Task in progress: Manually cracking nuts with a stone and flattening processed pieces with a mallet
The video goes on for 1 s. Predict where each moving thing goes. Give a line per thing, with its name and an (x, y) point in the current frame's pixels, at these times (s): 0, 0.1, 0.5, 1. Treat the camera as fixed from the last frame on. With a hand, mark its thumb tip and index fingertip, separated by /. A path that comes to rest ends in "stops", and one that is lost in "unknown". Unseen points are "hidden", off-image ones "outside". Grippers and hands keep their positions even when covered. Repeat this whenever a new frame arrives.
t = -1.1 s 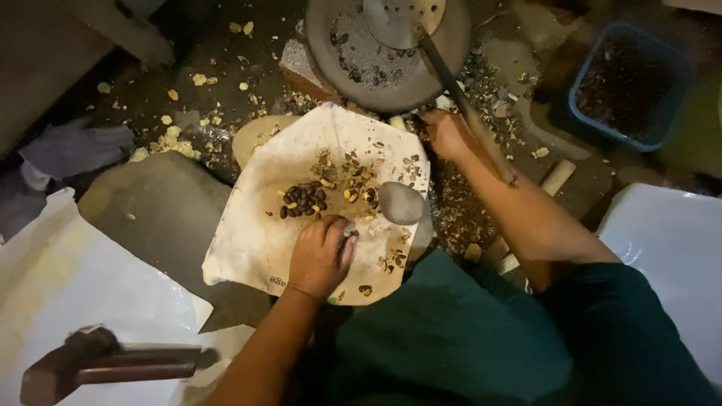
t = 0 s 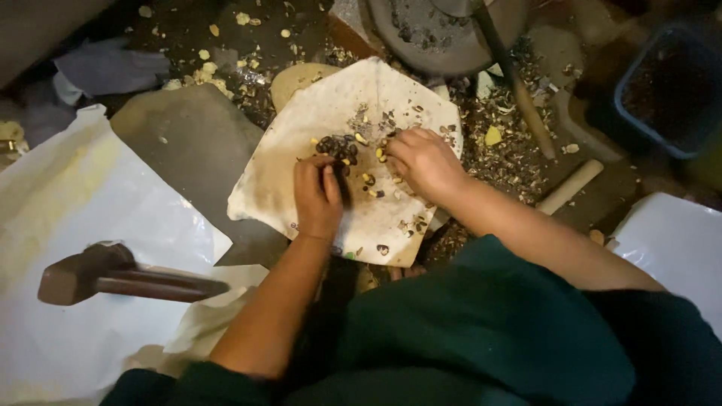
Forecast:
yellow shelled nut kernel: (380, 155) (381, 157) (362, 142) (389, 122)
left hand: (328, 168)/(332, 165) (312, 164)/(316, 161) (322, 148)/(319, 140) (317, 146)/(316, 138)
right hand: (391, 160)/(396, 155) (388, 157)/(390, 151) (373, 147)/(370, 138) (389, 134)/(385, 121)

